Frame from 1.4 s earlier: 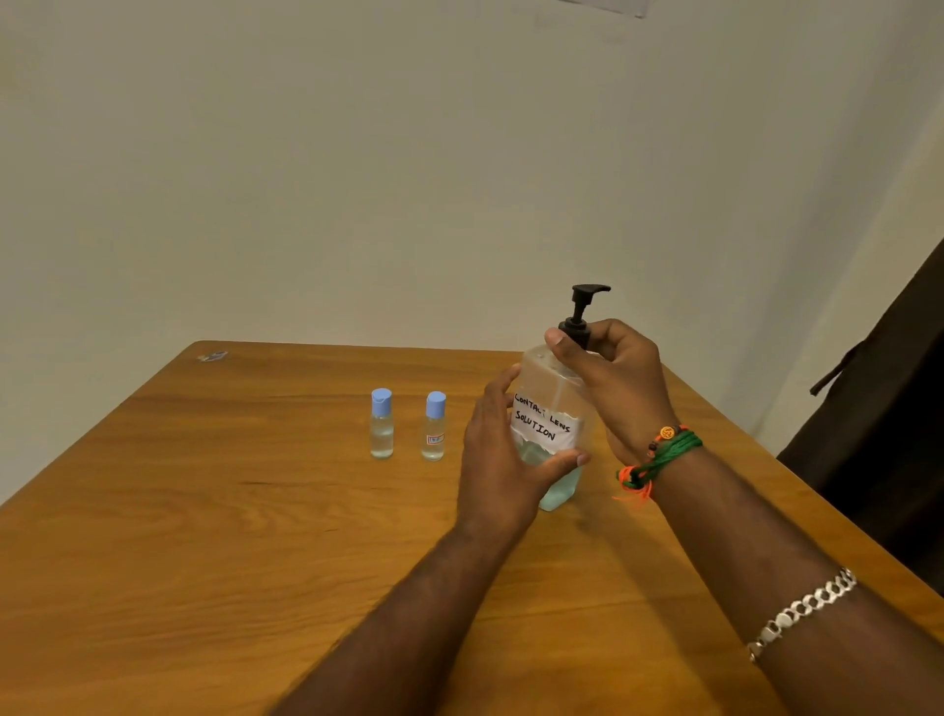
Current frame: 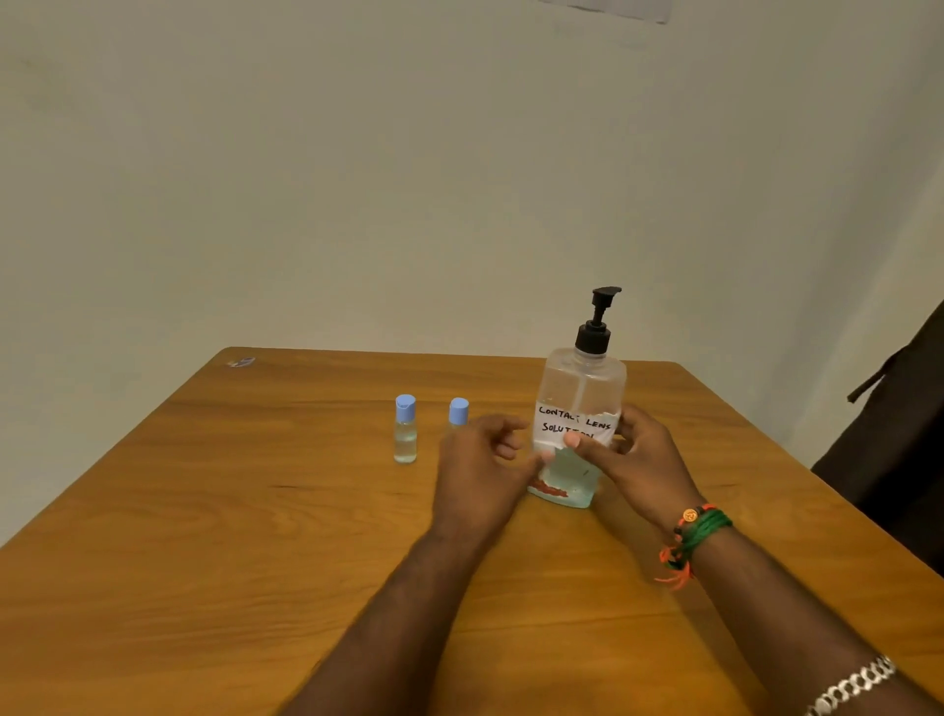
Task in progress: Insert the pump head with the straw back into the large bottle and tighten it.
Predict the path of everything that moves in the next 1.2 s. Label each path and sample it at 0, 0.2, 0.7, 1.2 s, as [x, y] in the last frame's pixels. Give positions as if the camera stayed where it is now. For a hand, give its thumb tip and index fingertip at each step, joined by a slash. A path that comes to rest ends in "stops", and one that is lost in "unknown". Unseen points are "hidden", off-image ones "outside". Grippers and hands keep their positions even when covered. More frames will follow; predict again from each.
large clear pump bottle labeled contact lens solution: [575, 424] [553, 405] [487, 371] [458, 368]
left hand: [545, 454]/[525, 417] [416, 420]/[407, 402] [411, 444]/[407, 418] [426, 441]/[416, 415]
right hand: [570, 438]/[584, 409] [549, 413]/[560, 391] [485, 377]/[491, 367] [459, 375]/[460, 366]

